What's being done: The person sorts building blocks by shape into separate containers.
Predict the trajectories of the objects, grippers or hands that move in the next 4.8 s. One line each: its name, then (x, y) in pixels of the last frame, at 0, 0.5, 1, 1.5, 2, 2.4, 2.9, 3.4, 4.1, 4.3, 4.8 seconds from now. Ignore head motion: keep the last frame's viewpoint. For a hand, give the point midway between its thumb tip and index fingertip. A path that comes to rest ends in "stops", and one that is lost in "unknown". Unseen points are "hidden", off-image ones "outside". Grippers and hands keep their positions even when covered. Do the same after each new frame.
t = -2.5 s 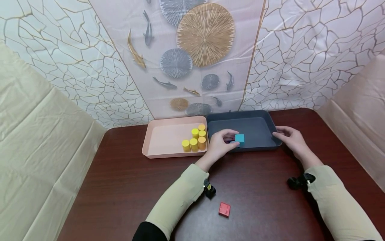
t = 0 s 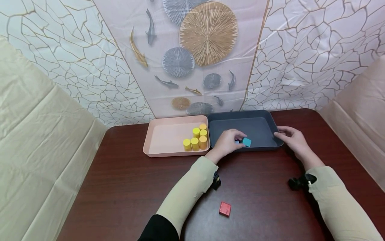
left hand: (249, 141) (249, 141) (248, 140) (247, 139) (246, 143) (242, 146) (237, 151) (234, 157) (231, 170) (230, 174) (228, 183)

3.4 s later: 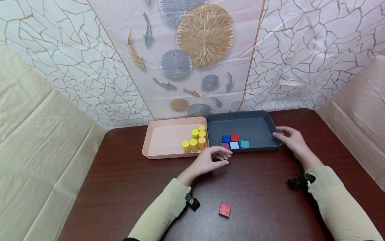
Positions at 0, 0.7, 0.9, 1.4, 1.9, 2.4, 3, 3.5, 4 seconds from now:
left hand: (233, 158) (230, 171) (229, 175) (227, 184) (229, 194) (229, 203) (228, 209) stops

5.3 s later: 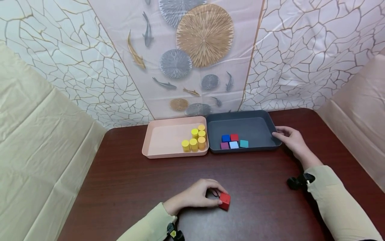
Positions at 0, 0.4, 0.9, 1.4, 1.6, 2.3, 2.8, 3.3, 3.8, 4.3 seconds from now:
red cube: (224, 202) (225, 192) (224, 178) (227, 169) (229, 164) (233, 150) (238, 141) (239, 135) (242, 133) (243, 134)
left hand: (228, 197) (228, 187) (228, 174) (230, 166) (231, 162) (235, 148) (240, 139) (242, 133) (245, 132) (245, 132)

